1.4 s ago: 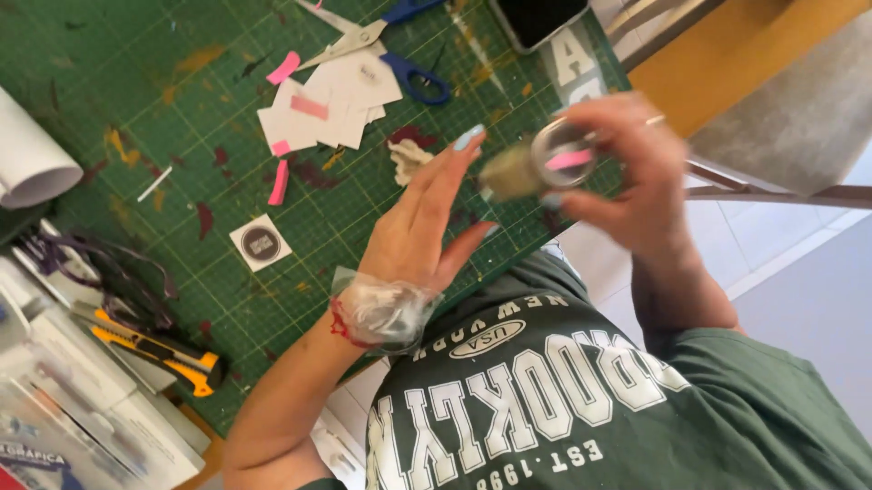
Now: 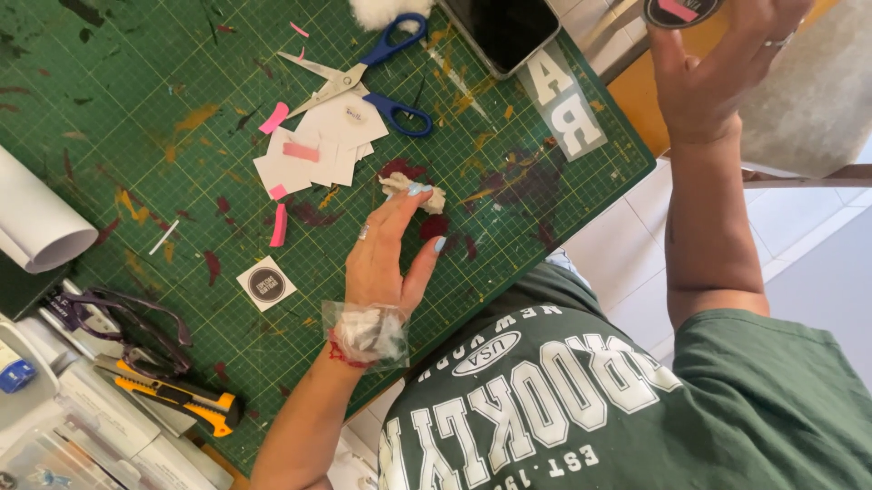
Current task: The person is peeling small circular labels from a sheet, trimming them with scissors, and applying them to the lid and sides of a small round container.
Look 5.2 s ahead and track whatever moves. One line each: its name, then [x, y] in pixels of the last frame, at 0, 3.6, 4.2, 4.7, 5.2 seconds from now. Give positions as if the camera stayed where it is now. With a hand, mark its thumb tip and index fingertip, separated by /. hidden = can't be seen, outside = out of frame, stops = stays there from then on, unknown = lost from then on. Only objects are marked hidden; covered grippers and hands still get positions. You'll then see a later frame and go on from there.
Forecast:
left hand: [435, 238]/[420, 197] [437, 232]/[423, 190] [333, 219]/[328, 196] [76, 484]/[77, 434] [285, 308]/[243, 286]

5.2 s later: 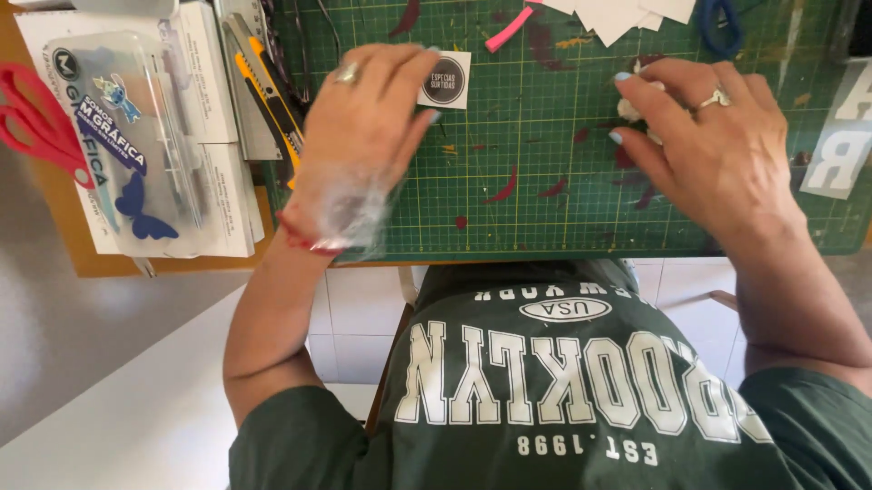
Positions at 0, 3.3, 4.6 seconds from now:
blue-handled scissors: [719, 23] hidden [781, 26]
left hand: [440, 116]/[438, 56] outside [543, 31]/outside
right hand: [623, 124]/[629, 86] outside [773, 49]/[772, 6]

